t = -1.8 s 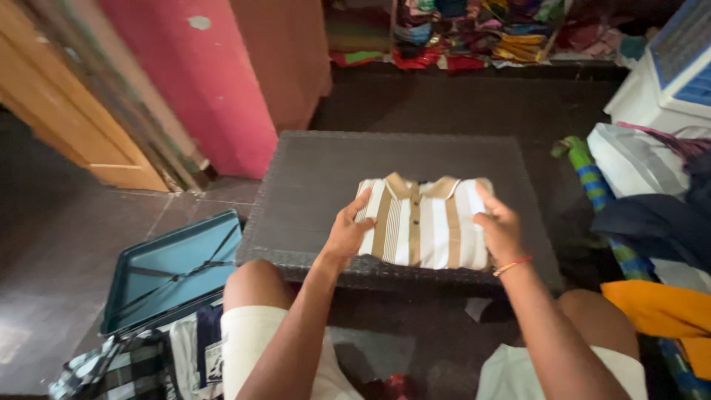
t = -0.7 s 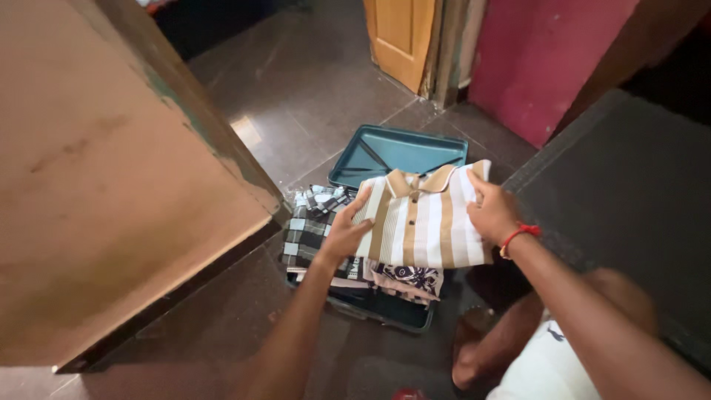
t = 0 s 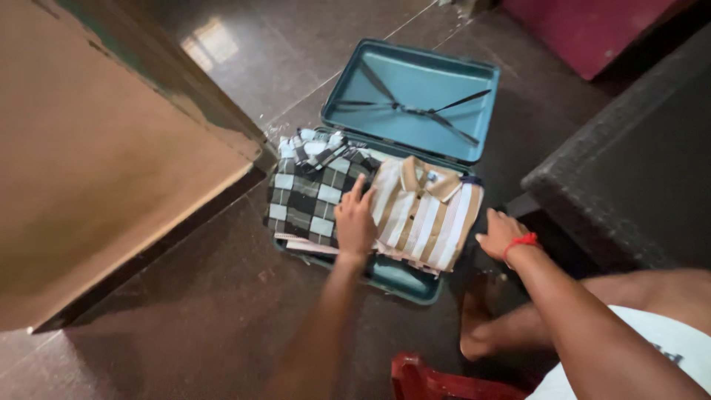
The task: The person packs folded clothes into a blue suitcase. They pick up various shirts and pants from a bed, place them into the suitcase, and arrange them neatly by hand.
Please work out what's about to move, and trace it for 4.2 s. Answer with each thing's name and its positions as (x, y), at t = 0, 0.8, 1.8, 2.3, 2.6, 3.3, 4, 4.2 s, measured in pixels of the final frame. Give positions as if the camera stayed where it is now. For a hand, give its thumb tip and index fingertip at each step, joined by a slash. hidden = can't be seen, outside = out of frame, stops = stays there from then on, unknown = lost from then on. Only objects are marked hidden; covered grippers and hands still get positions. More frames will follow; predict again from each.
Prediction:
tan and white striped polo shirt: (425, 213) (440, 213) (435, 210) (425, 208) (417, 192) hidden hidden hidden
left hand: (366, 208)/(372, 188) (407, 252)/(403, 254) (399, 260)/(409, 248) (397, 241)/(409, 228) (397, 236)/(412, 216) unknown
right hand: (478, 235)/(487, 208) (435, 263)/(424, 219) (439, 257)/(439, 209) (437, 254)/(431, 212) (424, 246)/(414, 199) unknown

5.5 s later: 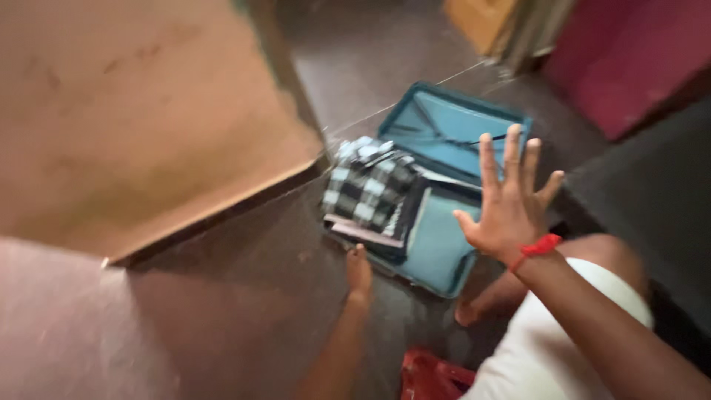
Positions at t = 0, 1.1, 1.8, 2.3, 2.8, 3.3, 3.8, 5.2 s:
clothes stack with black checkered shirt: (367, 191) (352, 186) (352, 160) (400, 105) hidden hidden hidden hidden
left hand: (361, 244)/(361, 247) (339, 266)/(347, 251) (364, 210)/(379, 201) (381, 176)/(400, 158) outside unknown
right hand: (454, 218)/(488, 136) (353, 248)/(343, 199) (365, 202)/(356, 173) (406, 194)/(399, 142) outside unknown

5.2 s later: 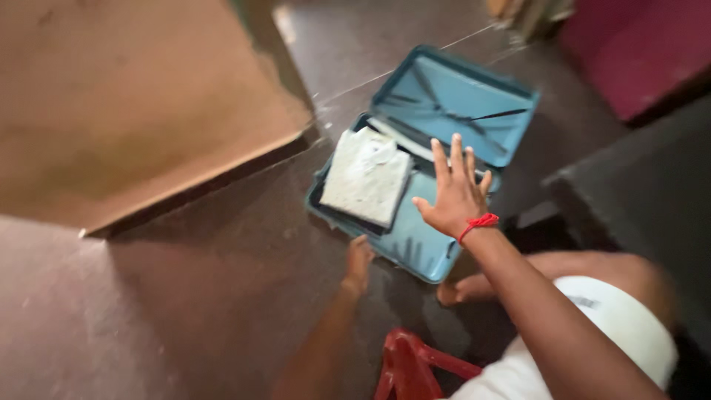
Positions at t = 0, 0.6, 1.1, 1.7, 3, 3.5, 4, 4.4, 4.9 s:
clothes stack with white patterned shirt: (367, 178) (367, 178) (358, 189) (363, 184) outside hidden hidden hidden hidden
left hand: (365, 239)/(368, 232) (382, 236)/(374, 258) (373, 226)/(361, 253) (369, 224)/(367, 233) outside unknown
right hand: (416, 204)/(437, 141) (426, 228)/(445, 214) (437, 247)/(447, 240) (430, 241)/(434, 234) outside unknown

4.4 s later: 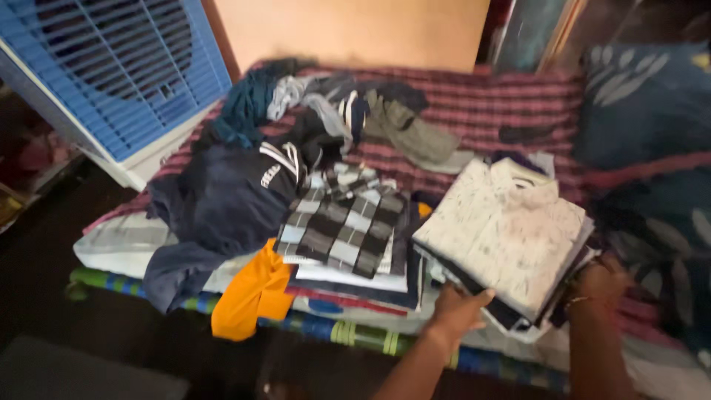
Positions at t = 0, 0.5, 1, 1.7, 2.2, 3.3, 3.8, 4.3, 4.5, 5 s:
clothes stack with white patterned shirt: (505, 239) (491, 206) hidden hidden hidden hidden hidden hidden hidden hidden
left hand: (494, 292)/(465, 268) (365, 309)/(331, 264) unknown
right hand: (589, 251)/(605, 239) (498, 248)/(545, 220) outside outside outside outside unknown

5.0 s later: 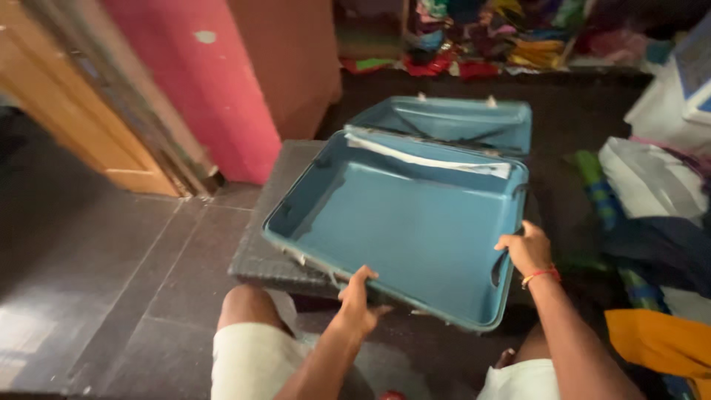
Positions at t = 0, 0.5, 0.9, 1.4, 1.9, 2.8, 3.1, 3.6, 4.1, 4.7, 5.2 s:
blue hard-shell suitcase: (411, 211) (404, 193) (408, 189) (406, 198) (401, 203) (406, 202) (406, 202) (412, 201) (416, 209) (422, 195) (422, 195)
left hand: (374, 270)/(372, 274) (389, 271)/(383, 287) (357, 281)/(369, 292) (338, 298)/(360, 301) (344, 292)/(368, 295) (383, 284)/(381, 305) (403, 265)/(396, 268) (399, 267)/(389, 273) (393, 267)/(393, 268) (279, 230)/(281, 226) (288, 251)/(279, 227)
right hand: (502, 239)/(508, 227) (500, 218)/(523, 197) (418, 260)/(428, 232) (394, 288)/(410, 281) (395, 290)/(417, 289) (431, 272)/(438, 278) (468, 272)/(483, 252) (536, 219)/(531, 215) (418, 264)/(413, 253) (380, 257)/(388, 259) (387, 254)/(386, 248)

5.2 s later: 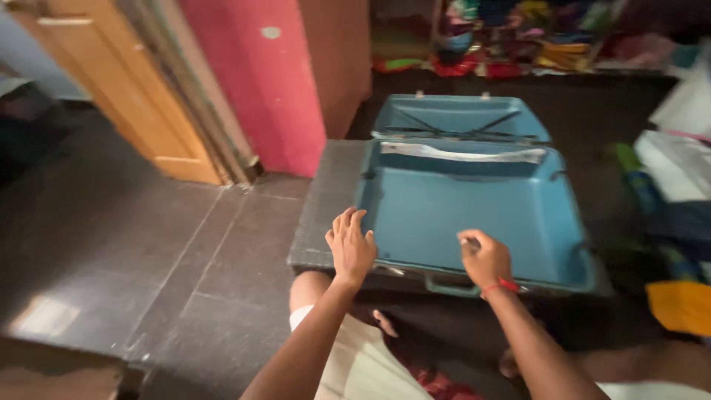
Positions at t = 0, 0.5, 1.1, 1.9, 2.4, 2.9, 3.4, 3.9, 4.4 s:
clothes stack with white patterned shirt: hidden hidden hidden hidden hidden hidden outside (446, 210) (438, 192)
left hand: (371, 234)/(364, 212) (689, 341)/(698, 298) outside outside outside outside (668, 240)/outside (396, 193)/(444, 195) (367, 167)/(410, 169)
right hand: (463, 239)/(462, 234) outside unknown

